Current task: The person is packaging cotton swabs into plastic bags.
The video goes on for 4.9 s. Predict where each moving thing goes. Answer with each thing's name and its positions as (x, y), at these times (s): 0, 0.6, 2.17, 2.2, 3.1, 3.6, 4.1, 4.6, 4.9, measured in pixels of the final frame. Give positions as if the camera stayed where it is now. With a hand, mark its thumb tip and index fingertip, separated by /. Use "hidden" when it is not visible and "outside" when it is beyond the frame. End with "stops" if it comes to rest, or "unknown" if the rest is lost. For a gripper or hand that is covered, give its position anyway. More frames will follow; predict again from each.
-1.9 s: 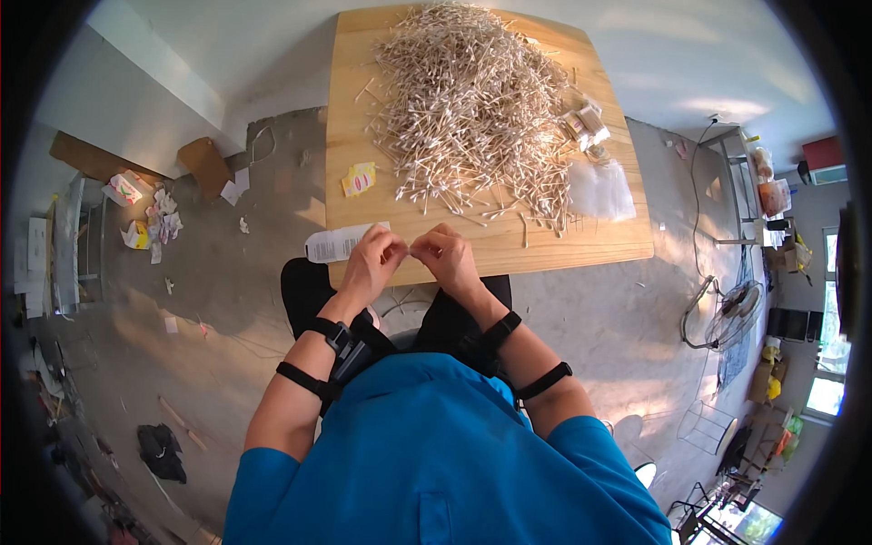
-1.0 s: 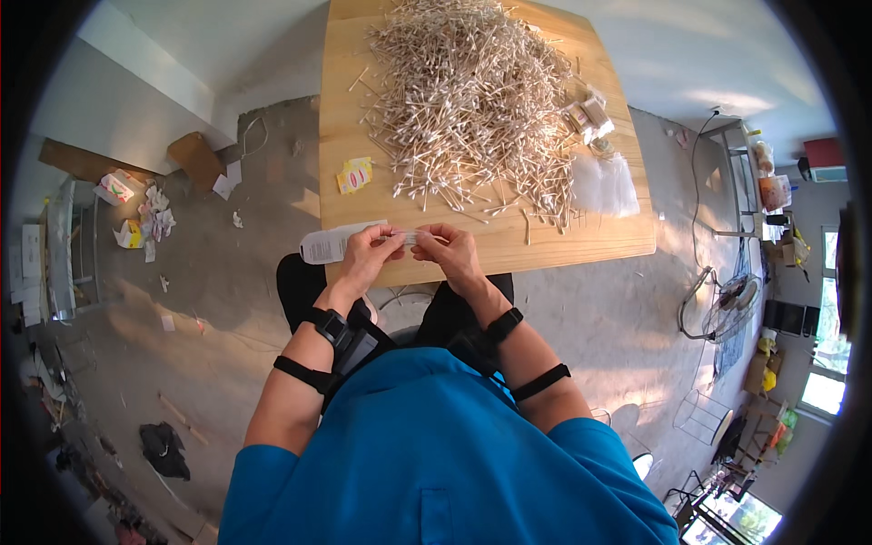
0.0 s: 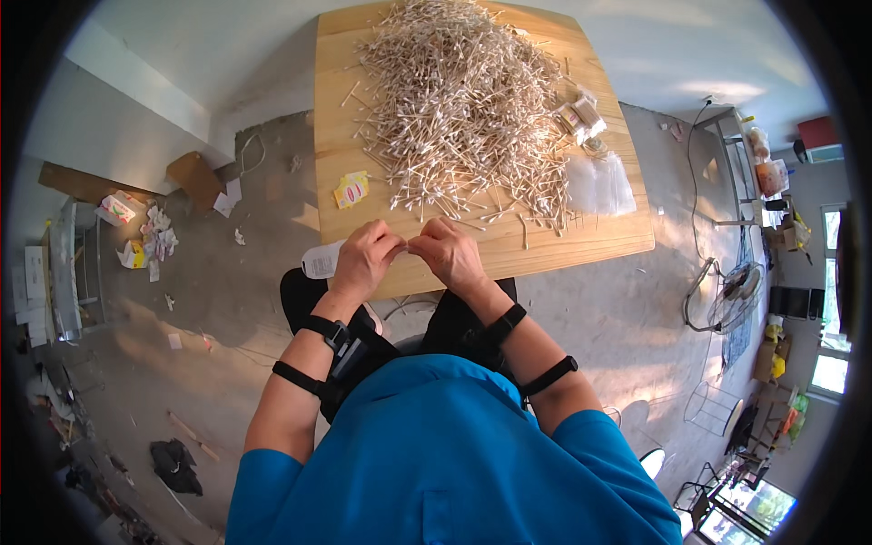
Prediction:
filled cotton swab bag with yellow label: (406, 248) (414, 250) (476, 275) (475, 279) (432, 292) (369, 291) (399, 304) (389, 278) (440, 303)
left hand: (402, 249)/(399, 243) (409, 250)/(406, 245) (512, 274)/(500, 203) (513, 274)/(500, 201) (466, 279)/(440, 209) (404, 265)/(380, 190) (429, 293)/(392, 206) (469, 362)/(292, 211) (407, 301)/(370, 187)
right hand: (415, 250)/(415, 246) (419, 251)/(423, 247) (436, 248)/(389, 228) (435, 250)/(390, 232) (425, 251)/(373, 237) (378, 242)/(335, 241) (409, 248)/(359, 246) (427, 240)/(407, 243) (478, 286)/(488, 268)

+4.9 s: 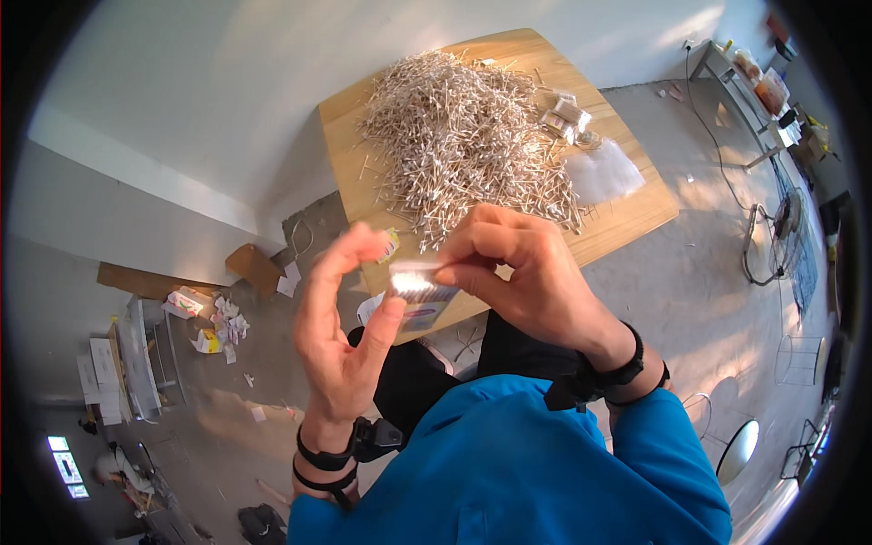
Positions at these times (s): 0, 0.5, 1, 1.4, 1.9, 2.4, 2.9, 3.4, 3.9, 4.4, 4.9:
filled cotton swab bag with yellow label: (420, 296) (427, 307) (442, 324) (449, 330) (455, 328) (456, 342) (452, 340) (456, 334) (458, 341) stops
left hand: (386, 294)/(343, 226) (405, 304)/(399, 298) (427, 326)/(419, 318) (428, 331)/(421, 324) (430, 332)/(423, 327) (432, 336)/(419, 328) (439, 339)/(424, 333) (435, 345)/(421, 335) (436, 344)/(426, 334) (437, 341)/(428, 333) (441, 341)/(434, 338)
right hand: (444, 276)/(451, 262) (449, 309)/(448, 293) (456, 330)/(458, 311) (466, 333)/(461, 308) (462, 338)/(457, 310) (461, 337)/(458, 319) (461, 338)/(457, 323) (477, 338)/(477, 323) (478, 333)/(481, 320) (480, 330)/(481, 317) (472, 340)/(471, 321)

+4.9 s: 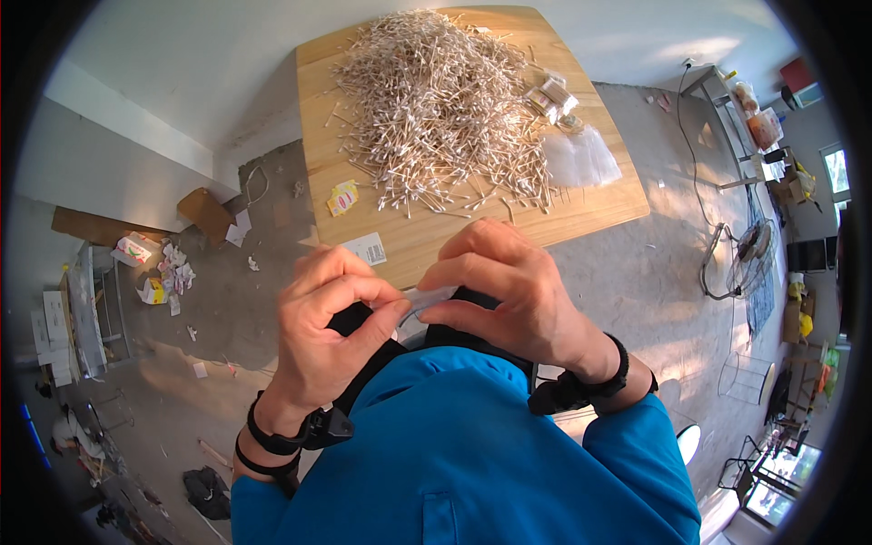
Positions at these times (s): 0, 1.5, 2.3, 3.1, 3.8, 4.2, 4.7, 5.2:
filled cotton swab bag with yellow label: (420, 305) (442, 276) (541, 101) stops
empty clear plastic bag: hidden hidden (575, 155) (577, 152) (583, 162) (569, 167) (411, 294) (361, 329)
left hand: (401, 306)/(394, 301) (443, 271)/(436, 265) (405, 288)/(408, 280) (368, 234)/(363, 237) (379, 324)/(380, 319) (377, 331)/(377, 320) (383, 290)/(395, 287) (337, 333)/(327, 322)
right hand: (436, 308)/(439, 287) (463, 279)/(468, 271) (550, 160)/(560, 156) (576, 176)/(574, 166) (572, 179)/(576, 174) (573, 174)/(571, 175) (427, 313)/(418, 300) (376, 325)/(380, 326)

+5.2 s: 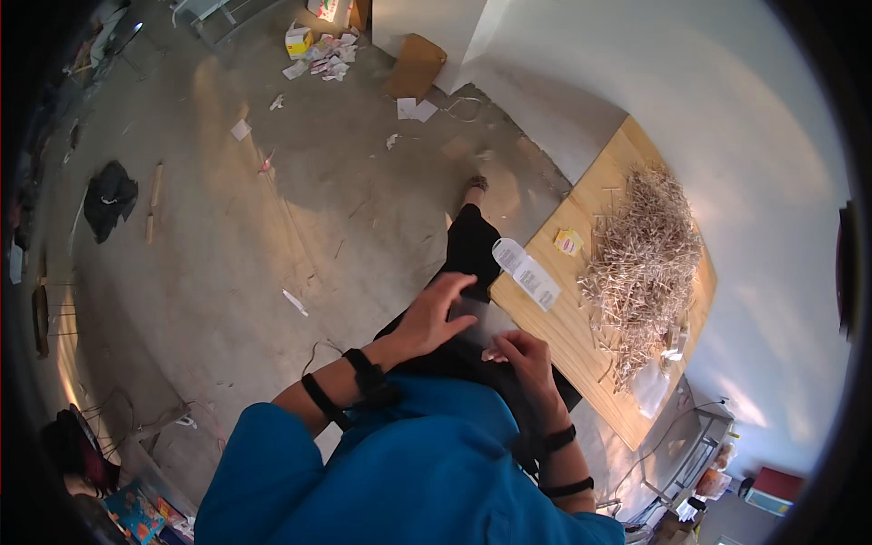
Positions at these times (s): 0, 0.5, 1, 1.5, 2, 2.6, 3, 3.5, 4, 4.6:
empty clear plastic bag: (477, 324) (483, 303) (514, 290) (484, 260) (489, 260) (477, 261) (477, 253) (494, 234) (496, 223) (501, 245)
left hand: (477, 311)/(479, 295) (470, 312)/(469, 308) (492, 303)/(489, 302) (457, 270)/(452, 271) (460, 271)/(458, 262) (446, 263)/(445, 260) (447, 256)/(443, 253) (482, 241)/(476, 240) (490, 257)/(488, 255) (494, 274)/(487, 276)
right hand: (498, 340)/(493, 340) (460, 318)/(465, 323) (496, 309)/(502, 313) (469, 274)/(471, 281) (476, 275)/(480, 279) (462, 271)/(463, 273) (478, 269)/(470, 268) (511, 299)/(503, 300) (509, 233)/(511, 226) (508, 251)/(507, 249)

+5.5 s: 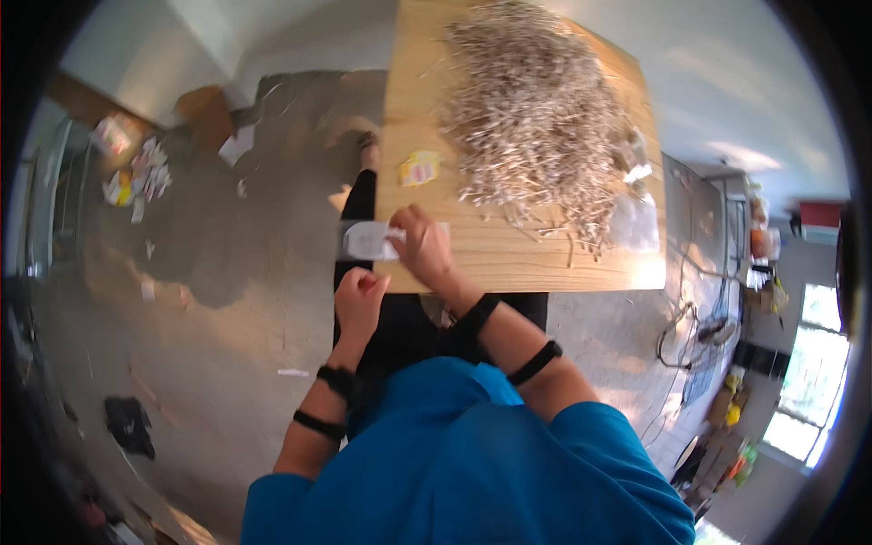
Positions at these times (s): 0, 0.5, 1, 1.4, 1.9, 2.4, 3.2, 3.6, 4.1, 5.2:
small bunch of cotton swabs: hidden (514, 231) (474, 245) (476, 246) (476, 222) (469, 258) (465, 258) stops
left hand: (382, 278)/(372, 280) (423, 288)/(422, 280) (443, 268)/(451, 247) (418, 259)/(421, 243) (464, 242)/(469, 221) (450, 262)/(450, 257) (452, 262)/(451, 260) (450, 262)/(450, 258) (449, 262)/(449, 258) (451, 267)/(450, 237)
right hand: (389, 238)/(395, 228) (525, 238)/(527, 235) (496, 243)/(498, 244) (508, 314)/(509, 309) (493, 214)/(494, 214) (485, 256)/(488, 254) (480, 239)/(486, 241) (479, 247)/(484, 245) (480, 207)/(486, 212) (474, 250)/(475, 247)

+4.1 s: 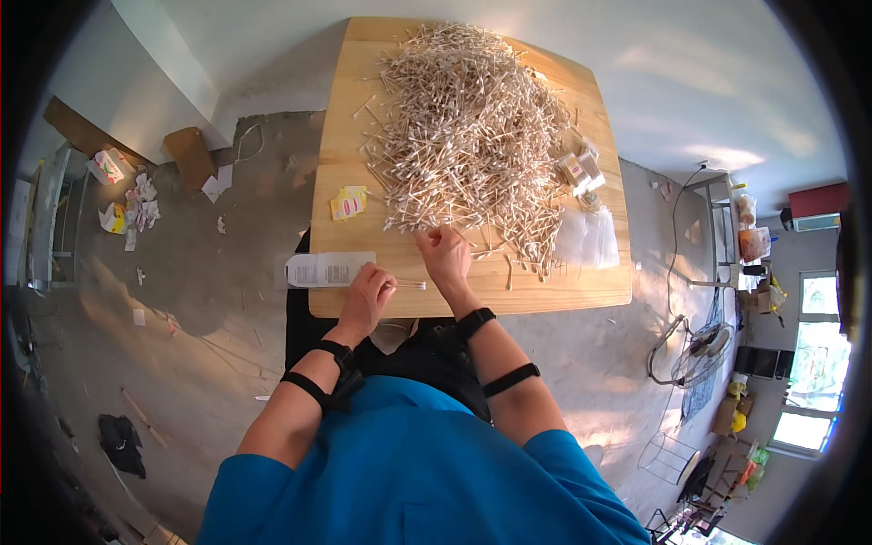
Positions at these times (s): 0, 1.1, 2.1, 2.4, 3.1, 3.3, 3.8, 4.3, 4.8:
left hand: (392, 290)/(390, 286) (393, 295)/(389, 266) (394, 293)/(392, 276) (396, 294)/(392, 277) (396, 294)/(392, 272) stops
right hand: (421, 236)/(430, 241) (417, 278)/(418, 275) (426, 263)/(429, 261) (424, 270)/(429, 263) (432, 250)/(430, 244) (413, 260)/(415, 250) (436, 271)/(441, 264) (451, 276)/(456, 271) (427, 264)/(433, 260)

